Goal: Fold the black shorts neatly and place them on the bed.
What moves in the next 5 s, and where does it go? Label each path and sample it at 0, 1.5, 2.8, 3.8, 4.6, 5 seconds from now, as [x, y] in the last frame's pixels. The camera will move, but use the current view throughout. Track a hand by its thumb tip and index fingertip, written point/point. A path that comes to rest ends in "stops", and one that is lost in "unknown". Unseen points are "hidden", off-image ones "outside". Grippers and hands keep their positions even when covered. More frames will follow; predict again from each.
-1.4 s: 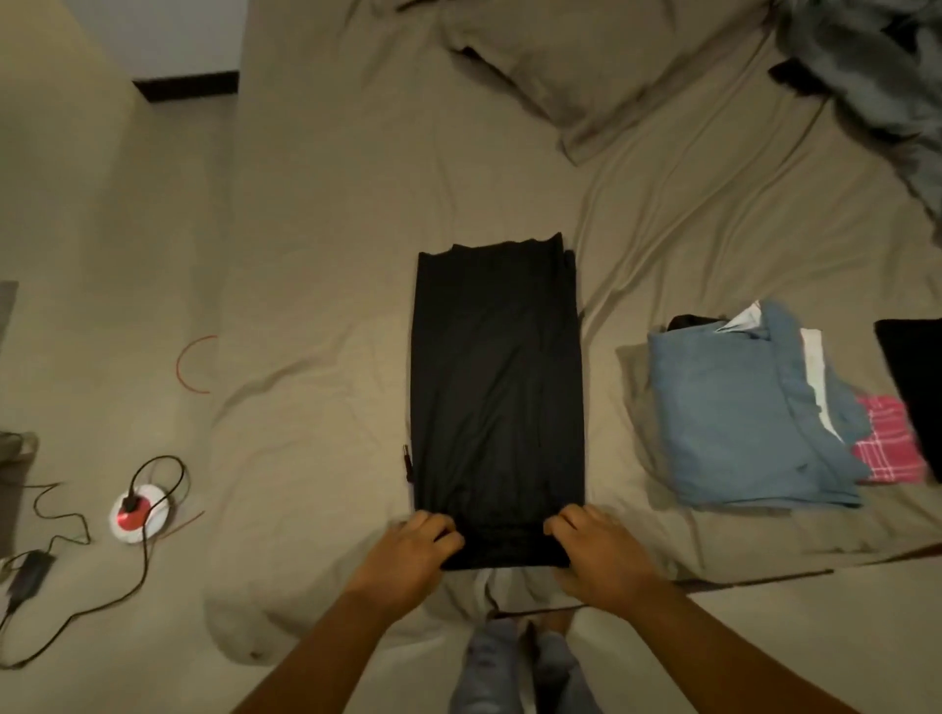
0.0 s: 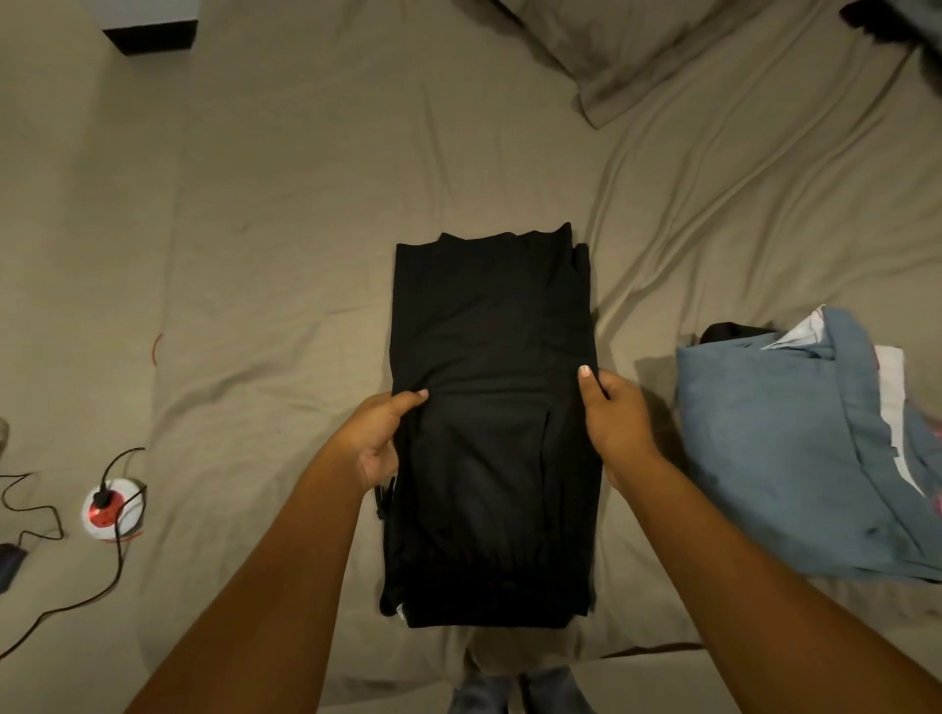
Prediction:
black drawstring shorts: [493, 427] [485, 439] [487, 482] [491, 455] [442, 403] [442, 403]
left hand: [432, 393]/[438, 396] [415, 399]/[424, 391] [408, 531]/[395, 567] [463, 529]/[439, 465] [860, 561]/[791, 413] outside
right hand: [582, 365]/[571, 388] [606, 356]/[592, 374] [570, 520]/[599, 531] [549, 527]/[565, 475] outside outside

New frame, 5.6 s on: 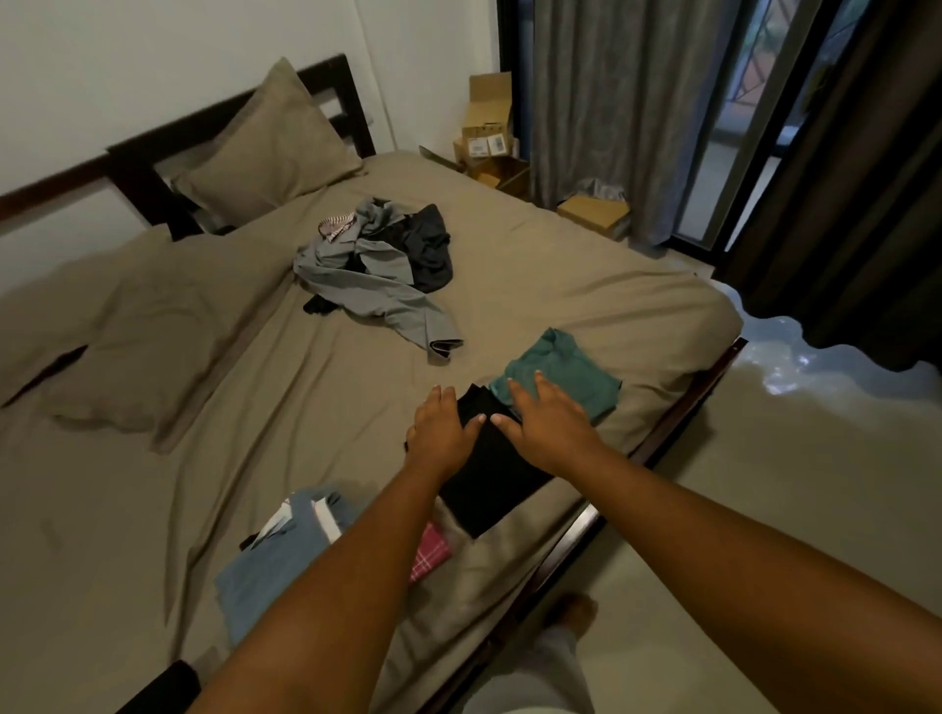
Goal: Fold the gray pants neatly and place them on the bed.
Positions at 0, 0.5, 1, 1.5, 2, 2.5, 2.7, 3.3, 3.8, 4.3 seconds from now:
gray cargo pants: [368, 277] [368, 277] [386, 272] [418, 276] [496, 318] [537, 373] [554, 369] [656, 285] [788, 260] outside
left hand: [480, 412]/[446, 384] [468, 354]/[447, 347] [479, 326]/[483, 327] [451, 312]/[478, 333] [572, 338]/[591, 321] [475, 317]/[506, 334] [508, 274]/[530, 282] [742, 203]/[692, 176] outside outside
right hand: [493, 411]/[514, 374] [496, 341]/[507, 327] [501, 311]/[498, 336] [513, 322]/[508, 314] [545, 254]/[521, 286] [593, 321]/[547, 324] [613, 309]/[572, 313] [706, 243]/[681, 228] outside unknown

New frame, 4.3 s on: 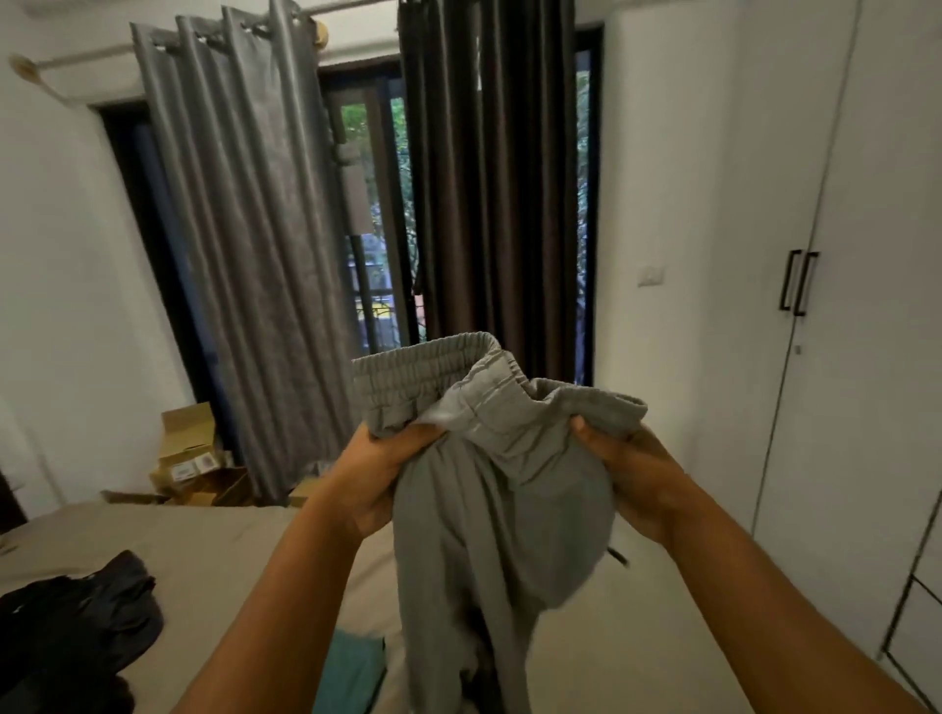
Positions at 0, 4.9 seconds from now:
gray cargo pants: [493, 508] outside
left hand: [453, 427]/[452, 401] [540, 566]/[559, 576]
right hand: [582, 414]/[568, 408] [726, 546]/[701, 553]

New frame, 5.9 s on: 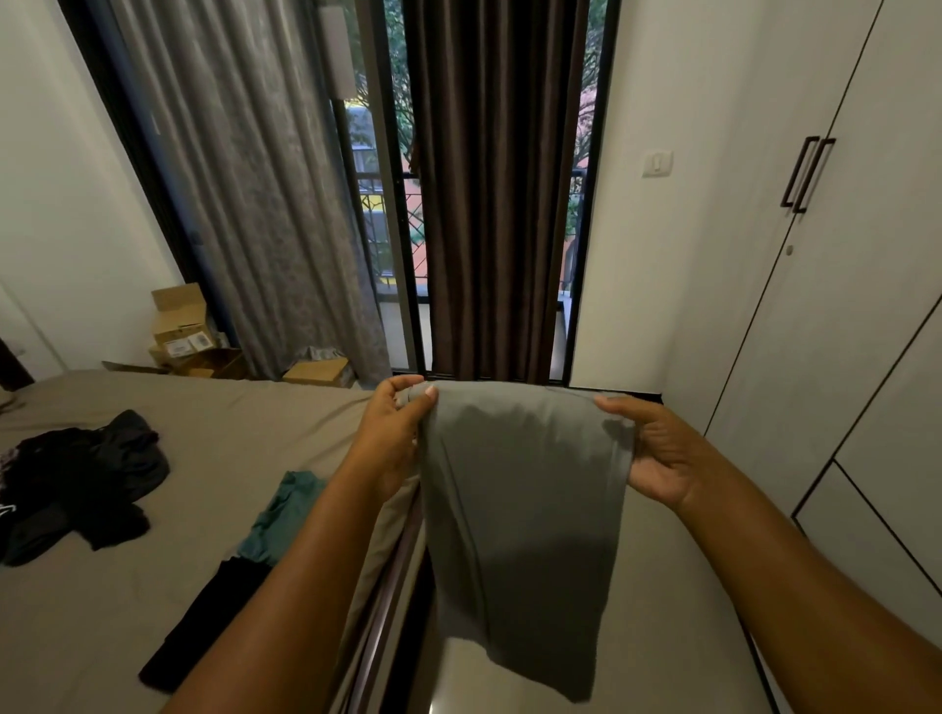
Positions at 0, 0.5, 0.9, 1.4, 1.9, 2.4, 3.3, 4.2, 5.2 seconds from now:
gray cargo pants: [524, 523] [492, 507] [509, 560] [552, 638] outside hidden outside outside outside
left hand: [436, 387]/[426, 378] [405, 404]/[408, 401] [428, 431]/[421, 420] [453, 533]/[432, 486] outside unknown
right hand: [589, 409]/[573, 407] [527, 422]/[520, 415] [554, 443]/[560, 440] [561, 519]/[551, 469] [338, 653]/[356, 632] outside outside outside outside

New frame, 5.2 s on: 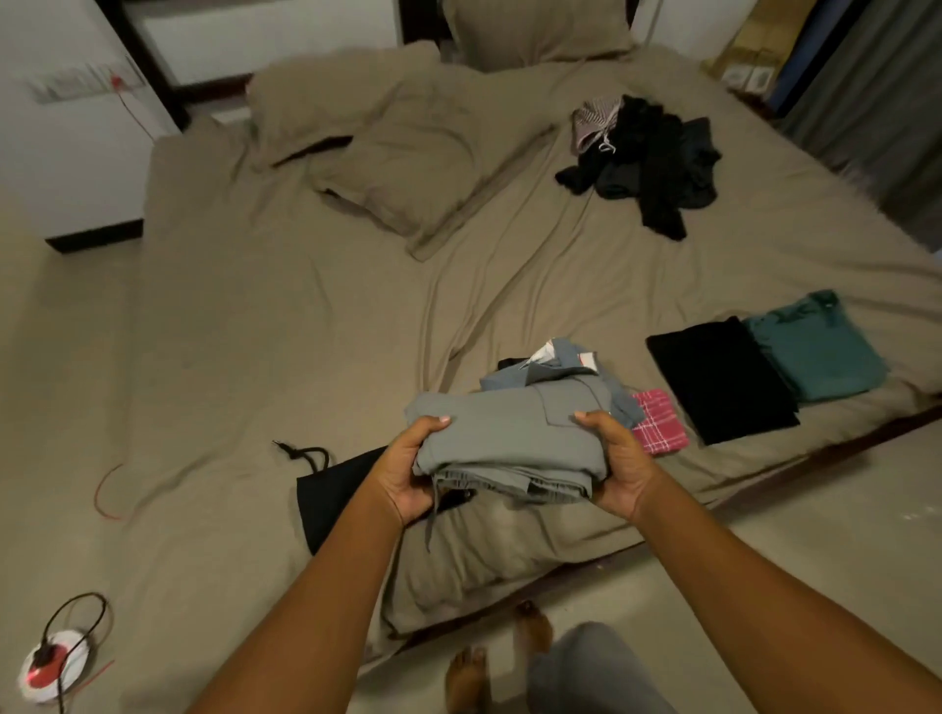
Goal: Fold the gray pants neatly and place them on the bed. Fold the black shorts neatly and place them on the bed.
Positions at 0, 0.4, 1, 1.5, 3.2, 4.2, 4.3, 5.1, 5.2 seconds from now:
gray cargo pants: [511, 439] [546, 404] [545, 429] [504, 414] stops
black leggings: [651, 159] [651, 159] [651, 159] [651, 159] [651, 159] [809, 145] [867, 132] outside outside
left hand: [453, 425]/[467, 427] [518, 412]/[509, 415] [542, 468]/[493, 461] [740, 441]/[708, 382] [699, 232]/[678, 210] unknown
right hand: [569, 421]/[547, 417] [612, 395]/[608, 388] [670, 428]/[669, 416] [783, 440]/[790, 392] [738, 271]/[722, 240] [822, 189]/[807, 180] [876, 184]/[866, 169] outside outside

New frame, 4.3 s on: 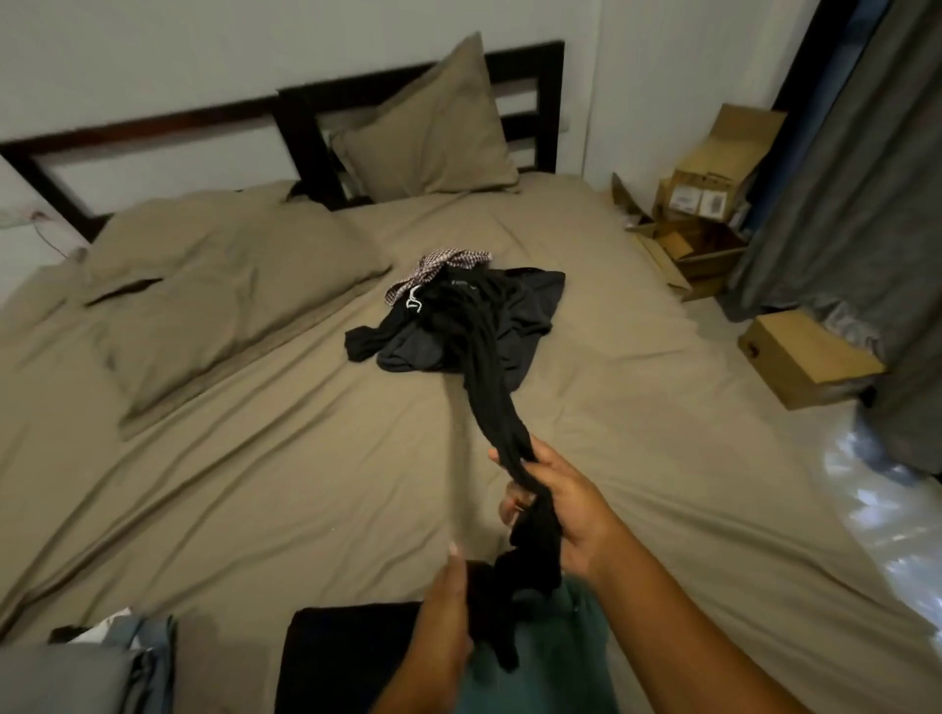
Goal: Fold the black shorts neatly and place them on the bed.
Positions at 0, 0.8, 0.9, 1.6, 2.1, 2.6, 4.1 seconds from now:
black leggings: [493, 397] [593, 654] [574, 665] outside hidden hidden hidden
left hand: [455, 519]/[502, 548] outside outside unknown
right hand: [507, 488]/[490, 459] outside/[588, 640] outside/[572, 673] unknown

